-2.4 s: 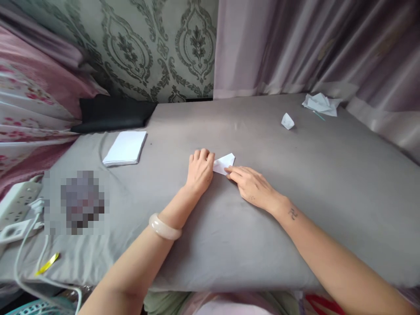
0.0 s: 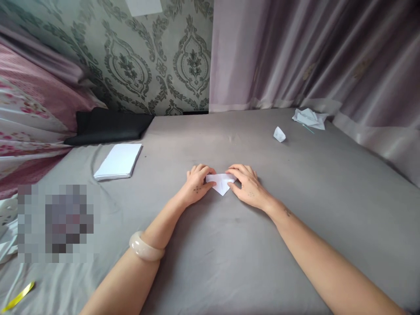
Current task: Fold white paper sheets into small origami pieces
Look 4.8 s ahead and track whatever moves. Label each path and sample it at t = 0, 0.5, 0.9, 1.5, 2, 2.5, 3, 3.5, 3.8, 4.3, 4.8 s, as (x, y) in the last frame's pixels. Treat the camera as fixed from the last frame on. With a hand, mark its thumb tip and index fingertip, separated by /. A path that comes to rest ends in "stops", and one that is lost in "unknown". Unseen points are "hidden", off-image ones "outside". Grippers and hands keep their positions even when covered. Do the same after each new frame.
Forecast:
left hand: (213, 182)/(216, 177) (213, 182)/(218, 178) (212, 183)/(218, 177) (214, 182)/(219, 175) (214, 183)/(219, 179) (217, 190)/(223, 192) (219, 197)/(225, 197) (221, 195)/(224, 198) (223, 189)/(223, 193) (211, 178)/(218, 176) (213, 180)/(217, 181)

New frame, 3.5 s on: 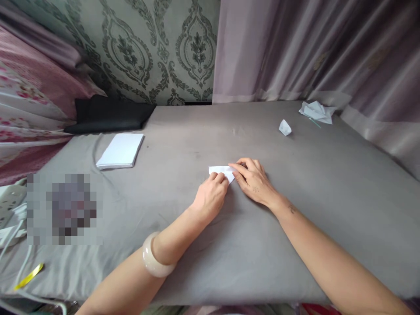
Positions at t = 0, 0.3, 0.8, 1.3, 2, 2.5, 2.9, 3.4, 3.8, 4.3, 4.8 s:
white folded origami paper: (222, 172) (226, 174) (225, 176) (225, 176) (225, 176) (222, 174) (224, 176) (225, 177) (225, 175) (230, 177) (237, 173)
left hand: (224, 188)/(227, 190) (226, 181)/(226, 186) (215, 170)/(222, 168) (216, 172)/(220, 173) (209, 180)/(220, 180) (213, 189)/(216, 186) (203, 189)/(211, 181) (217, 173)/(211, 178) (213, 175)/(211, 171) (221, 174)/(223, 166) (228, 175)/(226, 174)
right hand: (234, 174)/(229, 165) (231, 173)/(231, 172) (231, 172)/(226, 170) (234, 173)/(229, 174) (241, 178)/(230, 177) (224, 184)/(221, 172) (238, 179)/(236, 173) (232, 170)/(240, 178) (236, 172)/(232, 163) (242, 178)/(237, 174) (248, 173)/(243, 177)

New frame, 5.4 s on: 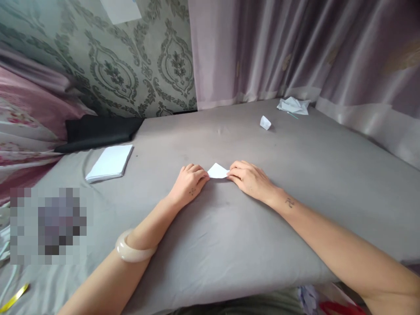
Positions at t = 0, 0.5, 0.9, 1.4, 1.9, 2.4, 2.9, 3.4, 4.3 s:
white folded origami paper: (218, 171) (216, 171) (216, 171) (216, 170) (216, 170) (220, 171) (215, 170) (219, 171) (228, 169)
left hand: (208, 177)/(208, 179) (206, 174)/(204, 179) (206, 173)/(201, 181) (206, 174)/(202, 180) (205, 175)/(202, 177) (210, 178)/(221, 177) (204, 182)/(210, 185) (210, 178)/(211, 176) (221, 171)/(223, 177)
right hand: (229, 176)/(228, 179) (228, 170)/(232, 177) (228, 170)/(235, 177) (227, 171)/(235, 177) (228, 171)/(236, 176) (234, 166)/(228, 166) (217, 185)/(215, 175) (233, 176)/(234, 178) (224, 168)/(224, 171)

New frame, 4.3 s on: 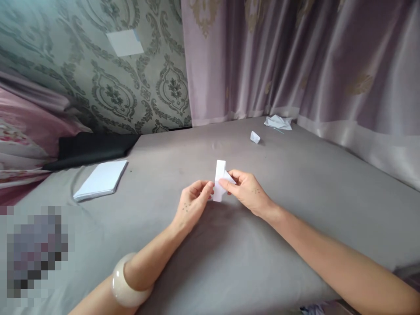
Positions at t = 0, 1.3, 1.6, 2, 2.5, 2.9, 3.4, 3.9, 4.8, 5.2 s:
white folded origami paper: (222, 180) (208, 177) (208, 177) (209, 176) (210, 180) (213, 186) (216, 188) (216, 190) (211, 194) (211, 195)
left hand: (215, 183)/(218, 189) (207, 177)/(212, 174) (205, 176)/(211, 173) (208, 177)/(214, 173) (211, 178)/(216, 174) (211, 180)/(216, 177) (216, 182)/(220, 179) (214, 183)/(218, 181) (208, 177)/(210, 177) (207, 176)/(209, 174)
right hand: (218, 180)/(218, 183) (215, 186)/(205, 172) (214, 185)/(204, 172) (211, 179)/(206, 177) (212, 177)/(208, 177) (213, 176)/(209, 178) (216, 174)/(215, 177) (215, 175)/(212, 181) (209, 181)/(212, 192) (208, 180)/(206, 179)

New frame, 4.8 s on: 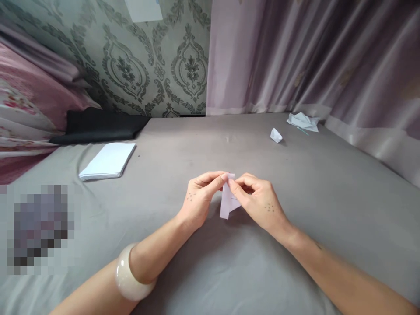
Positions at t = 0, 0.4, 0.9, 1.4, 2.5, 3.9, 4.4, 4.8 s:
white folded origami paper: (229, 197) (229, 198) (230, 198) (225, 203) (231, 203) (239, 176) (245, 182) (233, 189)
left hand: (227, 176)/(230, 177) (227, 176)/(229, 173) (225, 178)/(225, 182) (222, 181)/(221, 185) (229, 178)/(226, 186) (241, 197)/(238, 202) (243, 203)/(242, 207) (232, 180)/(229, 181)
right hand: (228, 181)/(230, 193) (229, 180)/(224, 178) (228, 182)/(227, 179) (231, 186)/(221, 185) (228, 185)/(224, 189) (235, 189)/(234, 193) (245, 178)/(244, 180) (234, 184)/(231, 186)

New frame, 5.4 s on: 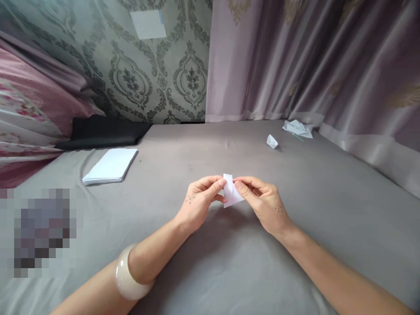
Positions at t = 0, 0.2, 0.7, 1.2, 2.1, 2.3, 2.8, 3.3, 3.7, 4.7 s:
white folded origami paper: (231, 192) (231, 187) (235, 189) (232, 191) (235, 192) (231, 191) (234, 192) (231, 189) (233, 193) (238, 204)
left hand: (225, 182)/(228, 183) (225, 182)/(229, 183) (231, 190)/(233, 187) (231, 190)/(230, 188) (232, 192)/(234, 189) (230, 187)/(230, 185) (231, 189)/(231, 186) (231, 189)/(231, 185) (232, 189)/(232, 186) (237, 197)/(238, 191)
right hand: (236, 184)/(231, 184) (237, 185)/(232, 184) (239, 186)/(233, 188) (238, 189)/(233, 190) (239, 189)/(238, 189) (238, 193)/(236, 190) (239, 186)/(238, 195) (237, 193)/(233, 192) (239, 192)/(237, 192) (242, 191)/(237, 194)

